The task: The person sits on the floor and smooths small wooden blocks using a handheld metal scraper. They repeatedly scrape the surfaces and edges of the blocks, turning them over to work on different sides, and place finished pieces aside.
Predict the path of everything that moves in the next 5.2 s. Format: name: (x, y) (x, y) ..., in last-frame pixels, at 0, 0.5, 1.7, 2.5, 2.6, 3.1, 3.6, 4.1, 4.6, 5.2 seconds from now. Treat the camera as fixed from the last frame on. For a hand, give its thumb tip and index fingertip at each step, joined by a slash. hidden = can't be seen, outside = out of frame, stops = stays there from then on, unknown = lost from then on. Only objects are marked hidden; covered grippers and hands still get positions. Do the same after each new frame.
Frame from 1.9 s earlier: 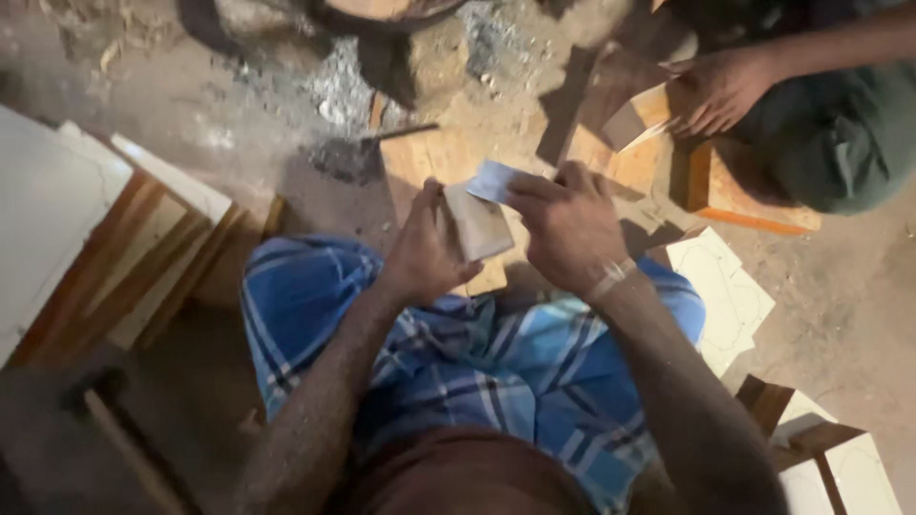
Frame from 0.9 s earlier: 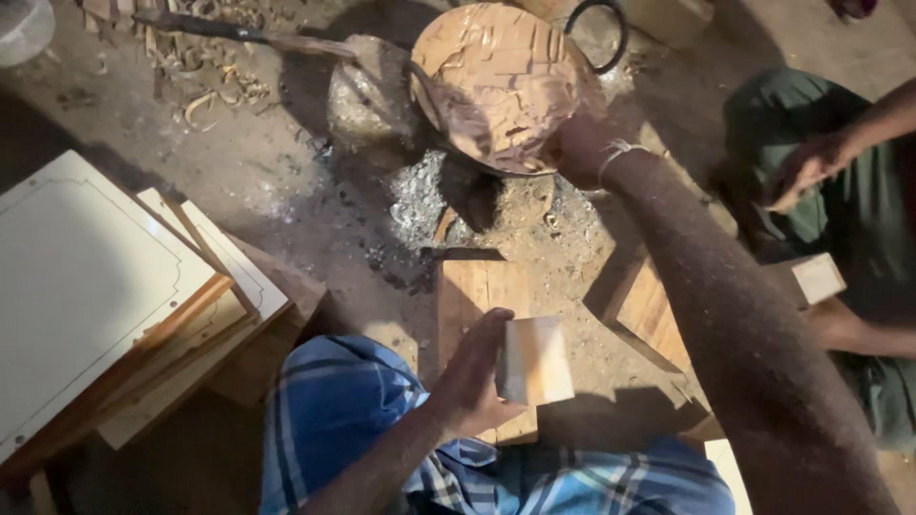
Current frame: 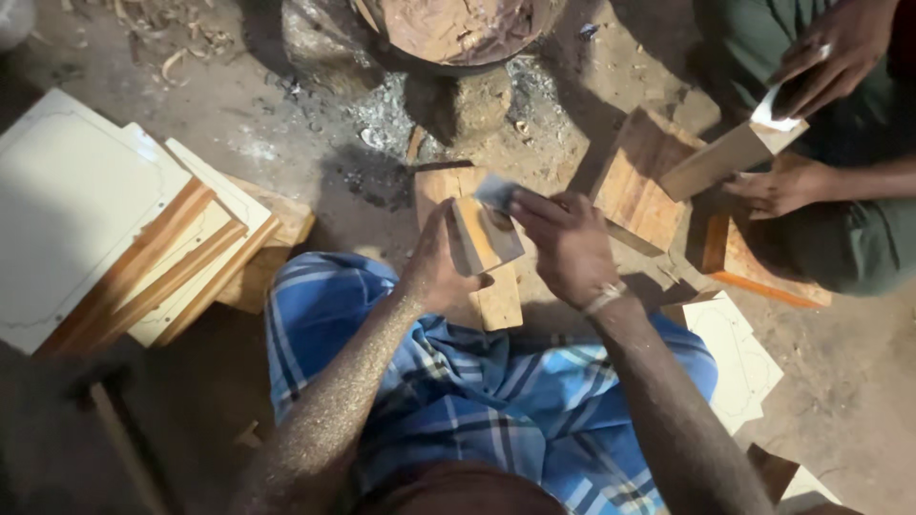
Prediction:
metal scraper with black handle: (504, 195) (549, 277) outside (754, 370) (686, 338) (456, 314) (509, 293) (550, 245) (524, 300) (486, 37)
small wooden block with cream face: (484, 235) (481, 242) outside hidden hidden hidden hidden hidden hidden hidden
small wooden block with cream face: (711, 323) (711, 323) (735, 349) (466, 278) (473, 278) (482, 260) (483, 267) (479, 270) (482, 266) (470, 234)
left hand: (493, 280)/(458, 197) (484, 282)/(441, 199) (687, 333)/(740, 342) (455, 288)/(448, 252) (469, 278)/(454, 235) (486, 235)/(479, 230) (479, 242)/(458, 231) (479, 244)/(460, 252) (482, 237)/(469, 217) (500, 264)/(468, 220)
right hand: (538, 224)/(516, 198) (589, 332)/(561, 300) outside (730, 392)/(728, 378) (693, 358)/(676, 346) (465, 355)/(470, 316) (518, 315)/(515, 292) (537, 273)/(550, 257) (534, 323)/(533, 301) (505, 61)/(500, 54)

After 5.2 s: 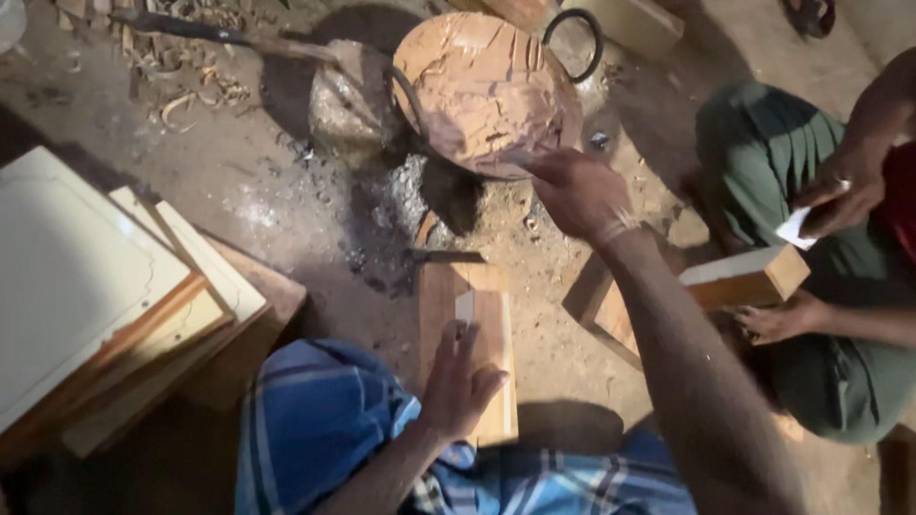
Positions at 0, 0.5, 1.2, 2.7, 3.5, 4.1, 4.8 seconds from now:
metal scraper with black handle: (522, 159) (559, 201) (515, 290) (516, 309) (575, 430) (558, 404) (603, 461)
small wooden block with cream face: (482, 351) (484, 354) (477, 349) (490, 350) (527, 400) (507, 398) (511, 381)
left hand: (503, 375)/(475, 325) (488, 368)/(468, 330) (470, 364)/(453, 327) (441, 386)/(468, 343) (511, 441)/(487, 338) (498, 448)/(479, 347) (510, 435)/(459, 357)
right hand: (538, 185)/(532, 175) (575, 209)/(568, 198) (524, 332)/(513, 309) (535, 349)/(521, 329) (580, 469)/(582, 432) (596, 473)/(564, 425) (605, 505)/(611, 470)

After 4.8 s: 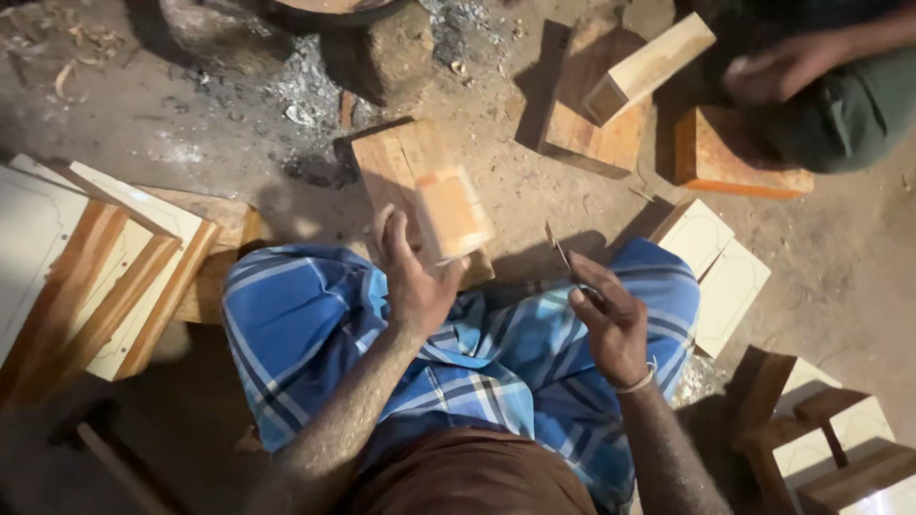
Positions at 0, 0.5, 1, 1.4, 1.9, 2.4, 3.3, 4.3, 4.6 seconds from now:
metal scraper with black handle: (564, 257) (507, 181) (466, 144) (530, 234) (481, 158) (549, 224) (522, 111) (453, 151) (425, 123)
small wooden block with cream face: (452, 215) (459, 203) (462, 205) (460, 205) (459, 210) (455, 210) (437, 214) (430, 201) (432, 199)
left hand: (472, 265)/(391, 207) (467, 250)/(420, 169) (469, 257)/(446, 179) (470, 254)/(421, 174) (464, 250)/(425, 172) (465, 254)/(419, 175) (429, 214)/(406, 186) (438, 217)/(408, 187) (435, 213)/(404, 180)
right hand: (573, 295)/(574, 263) (534, 228)/(525, 200) (523, 192)/(483, 170) (573, 280)/(545, 251) (529, 205)/(503, 178) (557, 256)/(549, 230) (550, 156)/(535, 123) (468, 181)/(460, 156) (454, 155)/(436, 136)

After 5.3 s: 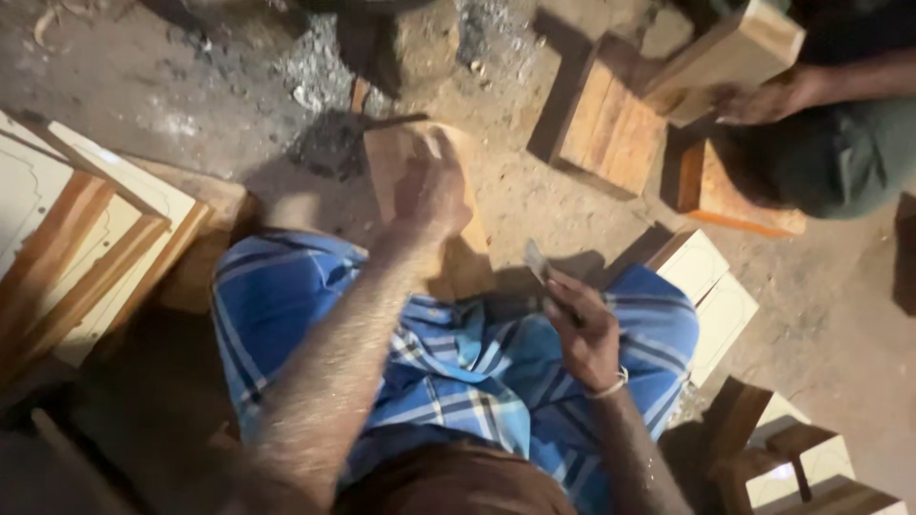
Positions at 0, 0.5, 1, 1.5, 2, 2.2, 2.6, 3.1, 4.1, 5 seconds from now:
metal scraper with black handle: (541, 267) (460, 181) (471, 198) (565, 279) (513, 190) (488, 179) (535, 272) (575, 258) (495, 200) (590, 362)
small wooden block with cream face: (437, 193) (441, 210) (450, 211) (468, 211) (468, 221) (470, 222) (469, 236) (463, 240) (472, 244) (509, 354)
left hand: (454, 202)/(445, 144) (393, 246)/(414, 197) (404, 255)/(426, 224) (486, 207)/(417, 139) (471, 268)/(424, 176) (470, 269)/(424, 180) (466, 284)/(414, 191) (486, 284)/(414, 207) (500, 277)/(440, 205) (563, 329)/(591, 301)
right hand: (550, 304)/(552, 277) (475, 206)/(475, 179) (505, 244)/(483, 211) (566, 317)/(570, 286) (528, 236)/(522, 203) (512, 218)/(504, 190) (569, 317)/(552, 299) (580, 298)/(583, 264) (528, 265)/(508, 225) (585, 411)/(544, 368)

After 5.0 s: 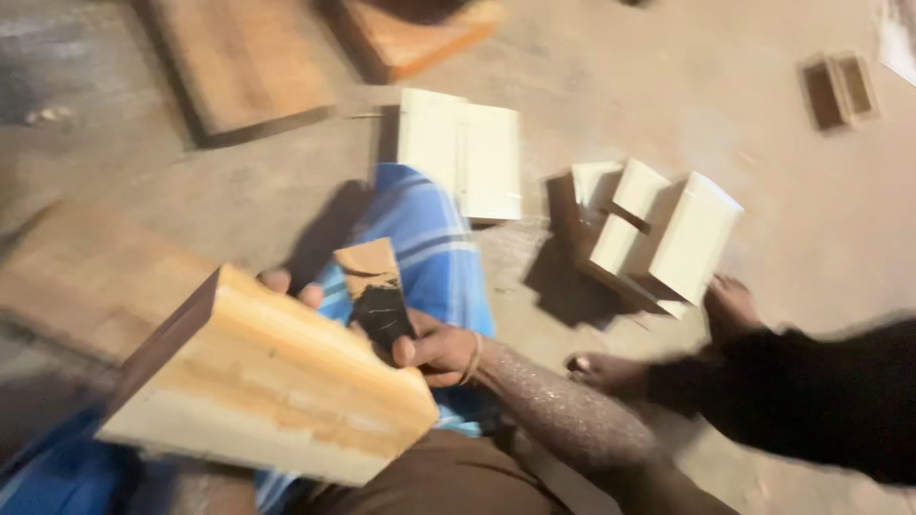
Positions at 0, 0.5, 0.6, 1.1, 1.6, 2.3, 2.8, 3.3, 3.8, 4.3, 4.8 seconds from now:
metal scraper with black handle: (378, 296) (683, 238) (671, 208) (673, 221) (596, 194) (274, 234) (173, 224) (171, 272) (278, 245) (205, 254) (218, 214)
small wooden block with cream face: (272, 375) (611, 222) (639, 203) (647, 212) (633, 202) stops
small wooden block with cream face: (491, 162) (491, 162) (491, 162) (501, 171) (486, 179) (126, 307) (101, 318) (142, 299) (136, 283) (148, 282) (142, 288)
left hand: (284, 318)/(328, 249) (459, 167)/(435, 124) (461, 190)/(446, 157) (503, 244)/(498, 188) (437, 238)/(457, 207) (146, 314)/(146, 293) (133, 314)/(143, 295) (155, 308)/(147, 296) (247, 301)/(224, 292) (227, 340)/(102, 310) (228, 340)/(101, 316)
right hand: (395, 346)/(353, 334) (627, 274)/(642, 273) (627, 238)/(659, 239) (635, 229)/(662, 238) (581, 225)/(581, 221) (287, 240)/(287, 242) (229, 245)/(180, 223) (191, 309)/(195, 276) (290, 253)/(284, 247) (242, 292)/(222, 257) (259, 243)/(239, 220)

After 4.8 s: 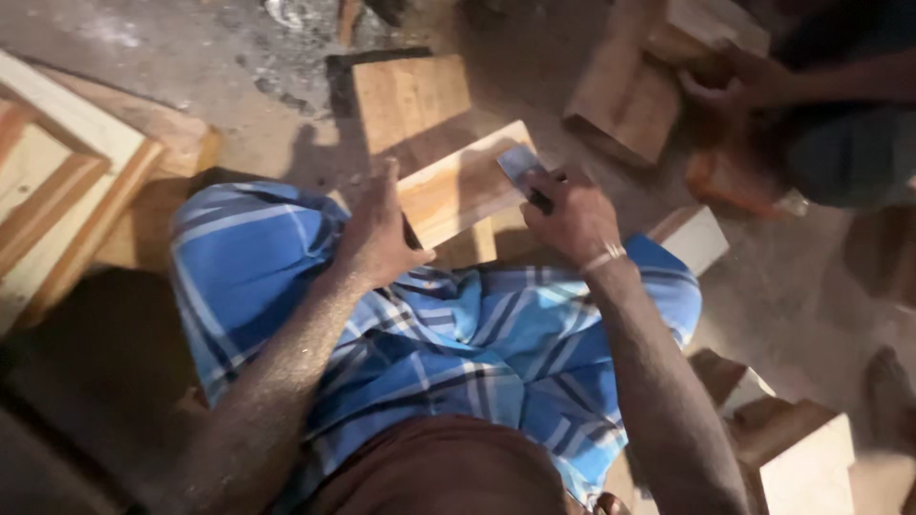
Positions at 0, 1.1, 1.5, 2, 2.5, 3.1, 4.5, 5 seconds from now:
metal scraper with black handle: (524, 173) (449, 212) (467, 216) (537, 164) (523, 195) hidden (439, 72) (489, 236)
small wooden block with cream face: (465, 185) (472, 180) (470, 182) (469, 183) (462, 167) (438, 139) (425, 162) (424, 158)
left hand: (431, 254)/(387, 160) (395, 241)/(378, 165) (413, 244)/(390, 177) (424, 247)/(387, 174) (453, 166)/(437, 145) (464, 131)/(416, 72) (403, 150)/(395, 121) (404, 143)/(390, 120)
right hand: (528, 218)/(529, 189) (440, 260)/(453, 221) (482, 257)/(467, 231) (577, 186)/(543, 175) (511, 206)/(526, 181) outside (475, 121)/(442, 89) (511, 280)/(501, 250)

